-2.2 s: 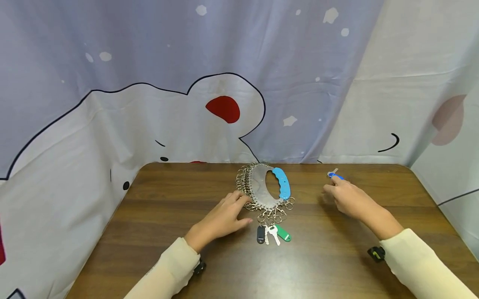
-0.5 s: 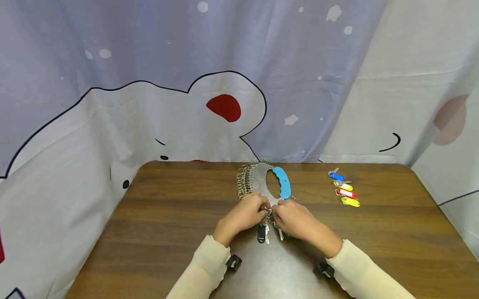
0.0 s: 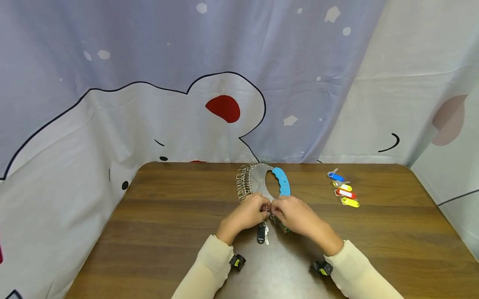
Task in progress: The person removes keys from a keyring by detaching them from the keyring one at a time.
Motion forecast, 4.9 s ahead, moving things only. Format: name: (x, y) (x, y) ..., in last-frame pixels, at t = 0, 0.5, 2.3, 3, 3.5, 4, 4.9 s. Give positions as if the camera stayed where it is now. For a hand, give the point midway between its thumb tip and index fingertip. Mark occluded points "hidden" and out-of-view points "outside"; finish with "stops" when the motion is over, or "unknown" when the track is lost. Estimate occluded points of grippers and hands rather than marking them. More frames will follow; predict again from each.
key with green tag: (282, 226) (278, 221) (276, 219) (276, 219) (273, 220) stops
left hand: (265, 211) (265, 209) (267, 202) (267, 207) stops

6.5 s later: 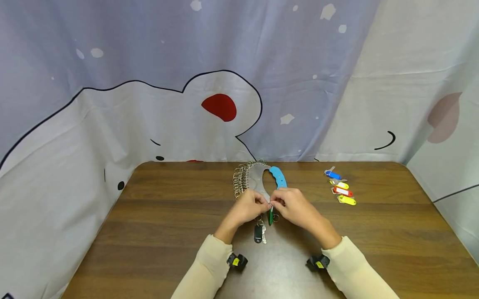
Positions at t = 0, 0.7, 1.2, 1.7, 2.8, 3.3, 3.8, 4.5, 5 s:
key with green tag: (271, 216) (274, 207) (278, 201) (284, 196) (345, 198) (367, 209) (351, 213) (338, 210) hidden
left hand: (266, 206) (265, 212) (265, 213) (259, 202) (244, 203) (242, 210) (241, 210) (240, 215) (244, 216)
right hand: (268, 201) (272, 196) (276, 192) (284, 187) (345, 191) (362, 201) (343, 201) (329, 198) (294, 208)

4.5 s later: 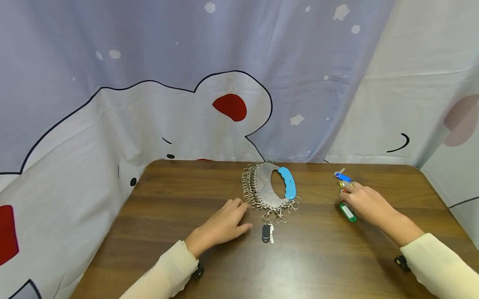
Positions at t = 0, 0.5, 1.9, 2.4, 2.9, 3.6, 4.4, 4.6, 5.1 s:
key with black tag: (267, 233) (267, 233) (273, 236) (275, 230) (277, 223) (279, 218) (279, 216) stops
left hand: (248, 214) (252, 215) (258, 213) (257, 213) (266, 208) (270, 207) (268, 203) (267, 204) (271, 211)
right hand: (338, 200) (302, 209) (269, 219) (274, 215) (272, 210) (272, 205) unknown

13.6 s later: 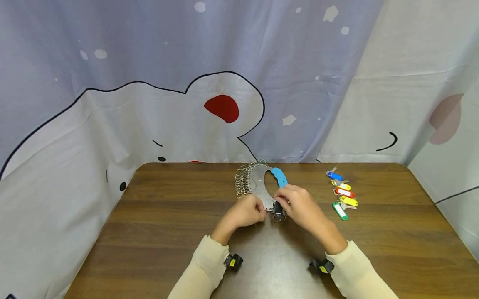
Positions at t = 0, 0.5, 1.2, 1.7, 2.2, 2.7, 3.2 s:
key with black tag: hidden hidden (296, 190) (328, 188) (354, 203) (363, 216) (339, 218)
left hand: (258, 216) (260, 221) (259, 209) (252, 206) (242, 212) (236, 214) (234, 213)

